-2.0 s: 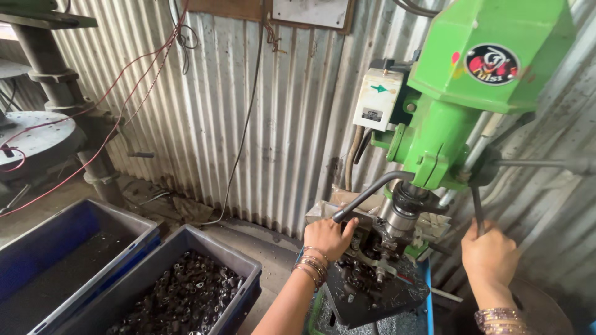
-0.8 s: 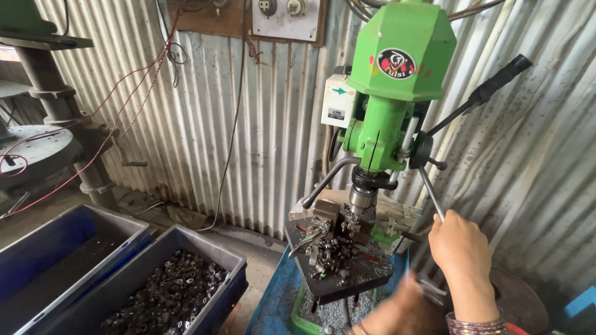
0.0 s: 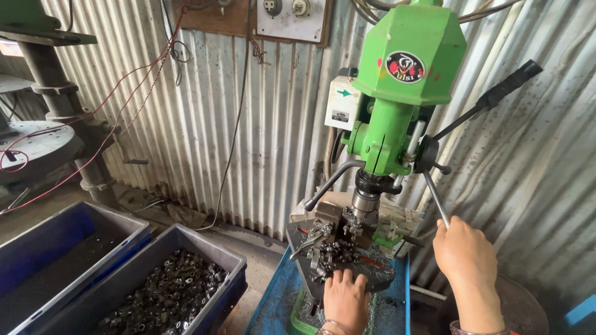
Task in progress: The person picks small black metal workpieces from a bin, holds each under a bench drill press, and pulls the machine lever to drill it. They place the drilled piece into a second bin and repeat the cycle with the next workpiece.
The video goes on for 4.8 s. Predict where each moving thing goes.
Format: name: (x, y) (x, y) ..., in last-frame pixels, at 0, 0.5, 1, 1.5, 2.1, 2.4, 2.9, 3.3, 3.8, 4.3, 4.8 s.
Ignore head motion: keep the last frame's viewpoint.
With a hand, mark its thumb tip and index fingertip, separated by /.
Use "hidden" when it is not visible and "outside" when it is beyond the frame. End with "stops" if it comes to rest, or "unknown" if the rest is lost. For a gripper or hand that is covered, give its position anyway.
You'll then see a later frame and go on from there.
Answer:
drill press feed lever: (426, 155) (420, 152) (416, 152) (410, 148) (404, 148) stops
metal jig clamp arm: (308, 243) (308, 243) (308, 243) (334, 239) (334, 237) (334, 236) (330, 234) (327, 234) (322, 233) stops
left hand: (371, 297)/(364, 284) (340, 230)/(342, 227) (347, 242)/(352, 234) (320, 192)/(311, 188) (314, 190)/(310, 187) (314, 190)/(310, 186) (310, 189)/(306, 185) (305, 189)/(300, 190) (301, 188)/(294, 193) stops
right hand: (440, 223)/(449, 235) (434, 220)/(442, 233) (430, 217)/(437, 230) (421, 209)/(430, 222) (412, 203)/(418, 214) (410, 200)/(416, 211) (408, 199)/(414, 210) (405, 200)/(410, 215) (402, 199)/(407, 215) stops

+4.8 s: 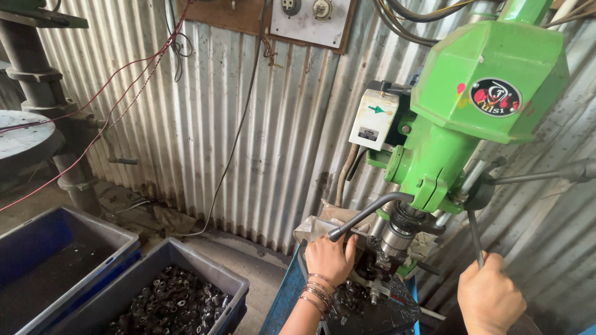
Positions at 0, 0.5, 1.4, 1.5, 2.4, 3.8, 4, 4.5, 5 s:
drill press feed lever: (479, 192) (478, 193) (476, 191) (476, 192) (481, 192) (526, 216) (528, 219) (527, 217) (522, 214)
metal jig clamp arm: (373, 287) (373, 286) (371, 285) (371, 285) (370, 303) (360, 307) stops
small black metal workpiece: hidden hidden hidden hidden hidden hidden hidden outside (425, 319)
left hand: (356, 236)/(342, 241) (355, 237)/(341, 241) (355, 235)/(341, 239) (354, 235)/(340, 240) (357, 256)/(345, 235) outside outside outside (423, 301)/(406, 284)
right hand: (480, 254)/(485, 274) (479, 254)/(484, 274) (476, 251)/(480, 268) (476, 250)/(480, 268) (486, 266)/(491, 274) (545, 308)/(547, 318) (549, 310)/(549, 320) (547, 309)/(547, 319) (542, 305)/(543, 316)

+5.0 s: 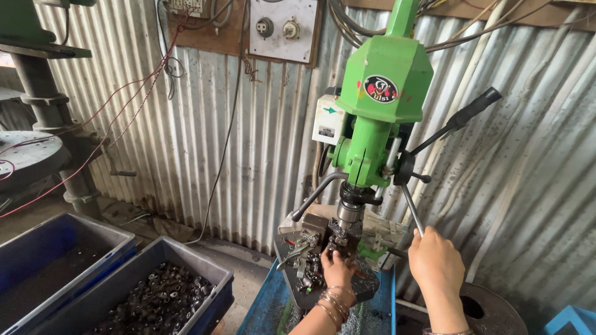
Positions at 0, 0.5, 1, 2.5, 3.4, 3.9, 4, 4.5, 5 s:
drill press feed lever: (404, 168) (402, 168) (395, 163) stops
metal jig clamp arm: (295, 253) (295, 253) (323, 248) (317, 243) stops
left hand: (335, 238)/(327, 231) (330, 257)/(335, 249) (306, 207)/(302, 185) (298, 201)/(288, 212) (297, 202)/(290, 209) (296, 200)/(288, 209) stops
right hand: (417, 233)/(423, 244) (416, 231)/(422, 245) (408, 223)/(414, 234) (397, 211)/(400, 227) stops

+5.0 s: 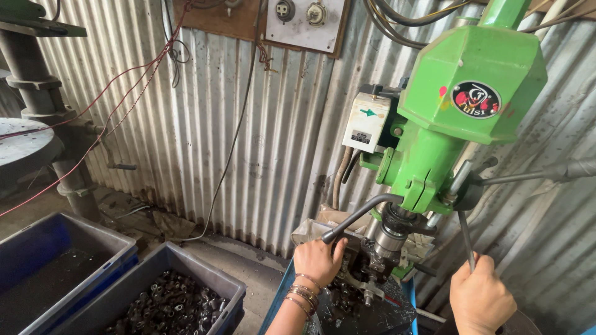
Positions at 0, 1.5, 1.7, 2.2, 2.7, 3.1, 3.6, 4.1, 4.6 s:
drill press feed lever: (468, 192) (466, 190) (466, 192) (465, 191) (480, 196) (501, 207) (510, 213) (506, 209) (498, 204)
metal jig clamp arm: (366, 288) (365, 286) (366, 289) (367, 287) (353, 291) (342, 294) stops
left hand: (346, 240)/(329, 249) (343, 239)/(328, 248) (344, 240)/(328, 250) (345, 236)/(331, 249) (366, 288)/(343, 258) (388, 285)/(407, 285) outside outside outside
right hand: (474, 255)/(476, 276) (468, 252)/(471, 266) (469, 253)/(471, 269) (461, 240)/(466, 245) (501, 282)/(506, 293) (522, 296)/(527, 307) (531, 301)/(536, 314) (527, 296)/(533, 310) (520, 291)/(528, 306)

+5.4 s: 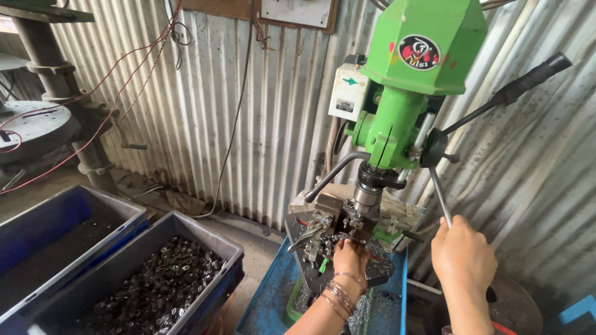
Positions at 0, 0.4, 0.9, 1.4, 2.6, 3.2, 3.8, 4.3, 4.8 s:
drill press feed lever: (433, 149) (434, 149) (431, 145) (425, 142) stops
metal jig clamp arm: (307, 235) (307, 235) (323, 234) (340, 233) (335, 227) stops
left hand: (346, 228)/(347, 224) (356, 226)/(365, 230) (307, 203)/(302, 194) (326, 190)/(319, 189) (319, 183)/(310, 182) (321, 183)/(311, 181) (321, 184)/(311, 186) (321, 185)/(306, 197) (320, 185)/(307, 194)
right hand: (445, 220)/(451, 235) (443, 220)/(450, 234) (440, 216)/(447, 229) (428, 207)/(434, 217) (422, 196)/(424, 213) (424, 199)/(425, 215) (424, 197)/(425, 212) stops

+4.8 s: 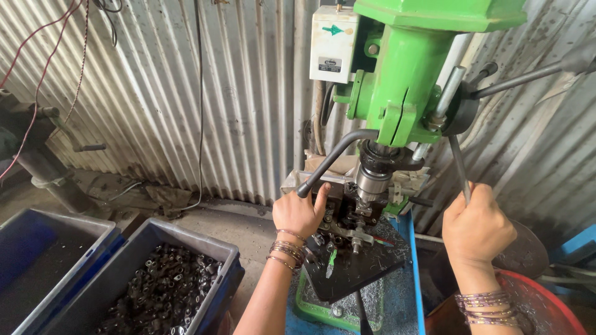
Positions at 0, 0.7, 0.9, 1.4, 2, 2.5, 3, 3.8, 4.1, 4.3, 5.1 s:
drill press feed lever: (460, 109) (458, 110) (458, 110) (456, 109) (462, 111) (491, 120) (506, 129) (502, 124) (500, 124) (501, 124) (496, 120)
metal jig clamp arm: (354, 234) (351, 236) (352, 234) (352, 234) (357, 239) (322, 255) stops
small black metal workpiece: hidden hidden hidden hidden hidden hidden hidden hidden hidden (400, 300) (382, 240)
left hand: (328, 185)/(311, 197) (326, 186)/(310, 194) (325, 186)/(311, 180) (325, 185)/(310, 177) (328, 200)/(309, 197) (368, 261)/(366, 236) (377, 249)/(401, 248) (385, 305)/(362, 286) (383, 318)/(371, 305) (405, 300)/(403, 289) (380, 231)/(372, 222)
right hand: (467, 186)/(470, 203) (464, 182)/(468, 199) (462, 181)/(467, 197) (461, 179)/(463, 192) (469, 189)/(474, 196) (516, 227)/(524, 239) (532, 236)/(540, 250) (527, 229)/(535, 245) (526, 229)/(535, 245) (526, 229)/(533, 245) (521, 225)/(529, 241)

